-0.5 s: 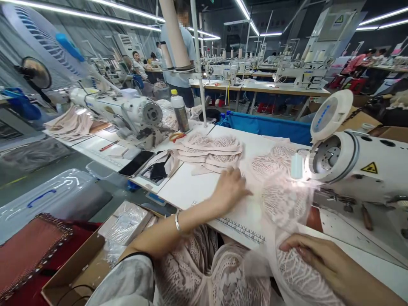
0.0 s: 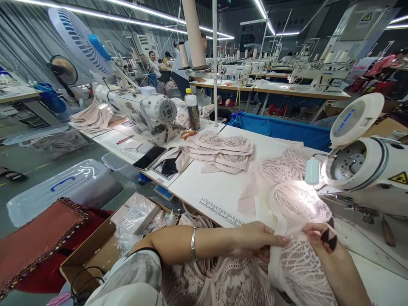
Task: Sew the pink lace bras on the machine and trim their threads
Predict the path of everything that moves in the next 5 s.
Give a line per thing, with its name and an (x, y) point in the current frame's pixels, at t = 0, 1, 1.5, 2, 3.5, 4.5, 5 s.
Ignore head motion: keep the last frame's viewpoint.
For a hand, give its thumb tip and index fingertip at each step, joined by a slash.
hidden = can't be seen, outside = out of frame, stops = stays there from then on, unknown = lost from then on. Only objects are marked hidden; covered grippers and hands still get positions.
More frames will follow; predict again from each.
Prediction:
pink lace bra: (295, 234) (285, 227) (288, 235) (299, 238) (304, 247) (304, 248) (312, 252)
black thread snips: (328, 239) (289, 231) (288, 246) (315, 256) (309, 219) (304, 221) (315, 222)
left hand: (297, 240)/(282, 247) (289, 231)/(292, 249) (278, 188)/(274, 192) unknown
right hand: (306, 228)/(307, 236) (290, 225)/(286, 230) (284, 244)/(285, 247) (313, 257)/(317, 268) (315, 214)/(309, 212) (313, 219)/(305, 207) (316, 222)/(311, 213)

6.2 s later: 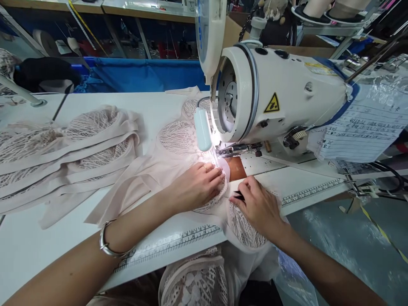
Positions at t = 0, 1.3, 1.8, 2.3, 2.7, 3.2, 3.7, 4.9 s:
pink lace bra: (226, 202) (228, 182) (229, 180) (230, 180) (228, 177) (229, 173) (238, 189) (238, 189)
pink lace bra: (177, 139) (177, 139) (177, 139) (177, 139) (177, 139) (177, 139) (159, 124) hidden
black thread snips: (238, 196) (235, 173) (234, 171) (244, 178) (239, 174) (235, 166) (223, 205) (230, 169)
right hand: (232, 191)/(240, 194) (239, 169)/(222, 165) (242, 166)/(222, 164) (241, 170)/(231, 167) (242, 166)/(224, 166) (235, 161)/(228, 158) (217, 200)/(217, 208) (202, 177)/(190, 192)

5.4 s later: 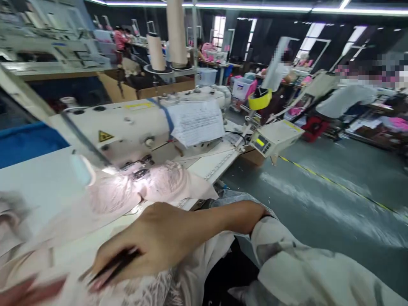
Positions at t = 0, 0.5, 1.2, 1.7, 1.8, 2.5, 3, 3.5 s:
pink lace bra: (127, 276) hidden outside outside outside outside outside outside
black thread snips: (115, 266) (182, 228) (180, 232) (187, 234) (187, 234) (190, 260) (193, 258) (194, 253)
right hand: (107, 286)/(109, 281) (164, 282)/(172, 264) (172, 254)/(193, 239) (185, 262)/(198, 244) (185, 261)/(197, 243) (177, 299)/(189, 287) (179, 287)/(198, 276) (180, 283)/(196, 273)

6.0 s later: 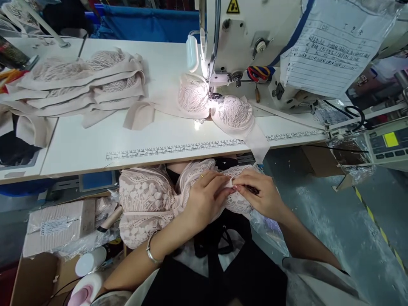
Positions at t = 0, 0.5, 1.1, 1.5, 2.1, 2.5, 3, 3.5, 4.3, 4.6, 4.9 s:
pink lace bra: (223, 194) (234, 193) (242, 194) (243, 186) (247, 182) (241, 188) (247, 189) (255, 189) (249, 188) (248, 189) (238, 187)
black thread snips: (251, 189) (278, 189) (277, 198) (304, 183) (306, 176) (285, 182) (292, 182) (304, 179) (275, 173) (275, 174) (274, 191)
left hand: (231, 184)/(232, 179) (226, 183)/(226, 184) (236, 183)/(238, 186) (224, 174)/(222, 176) (226, 173)/(226, 171) (262, 187)/(263, 182) (261, 178)/(256, 186) (265, 178)/(257, 180) (274, 177)/(264, 180) (277, 178)/(264, 184) (266, 167)/(261, 173)
right hand: (235, 185)/(232, 191) (263, 199)/(272, 201) (261, 208)/(273, 210) (279, 182)/(284, 188) (282, 171)/(284, 175) (267, 181)/(273, 186) (275, 183)/(275, 180) (284, 174)/(293, 177) (267, 174)/(263, 171) (266, 173)/(268, 172) (261, 190)/(262, 190)

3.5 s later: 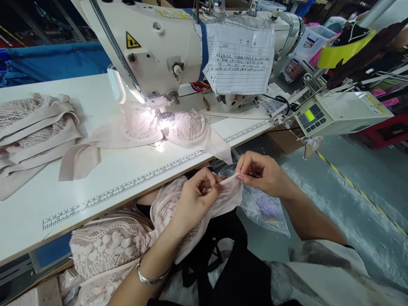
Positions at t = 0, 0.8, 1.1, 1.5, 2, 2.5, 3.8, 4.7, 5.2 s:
pink lace bra: (204, 206) (202, 205) (200, 207) (198, 205) (242, 247) (158, 241) (135, 183) stops
black thread snips: (252, 174) (231, 176) (231, 177) (241, 190) (321, 205) (203, 200) (179, 130) stops
left hand: (224, 184)/(216, 189) (230, 181)/(225, 185) (231, 181)/(226, 189) (220, 174)/(220, 179) unknown
right hand: (235, 176)/(245, 175) (223, 180)/(222, 176) (221, 180)/(226, 176) (230, 193)/(232, 192) (303, 223)/(296, 222) (200, 203)/(207, 205) (184, 124)/(165, 126) (174, 123)/(179, 125) (182, 124)/(168, 126)

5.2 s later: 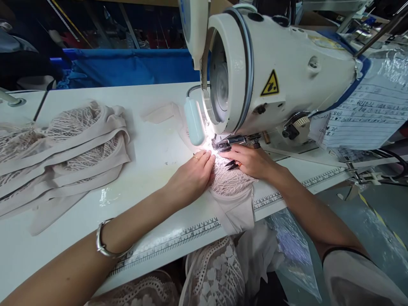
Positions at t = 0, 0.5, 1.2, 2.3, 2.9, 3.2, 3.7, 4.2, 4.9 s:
pink lace bra: (220, 174) (209, 177) (201, 171) (190, 159) (185, 155) (182, 151) (181, 151) (177, 139) (170, 138)
black thread snips: (231, 165) (233, 167) (235, 171) (236, 172) (236, 172) (237, 172) (239, 170) (238, 168) (246, 178)
left hand: (213, 171)/(217, 158) (202, 160)/(215, 157) (212, 162)/(216, 164) (206, 164)/(206, 171) (210, 164)/(206, 169) (208, 165)/(212, 163) (208, 169)/(219, 164) (198, 158)/(213, 157) (123, 146)/(111, 125)

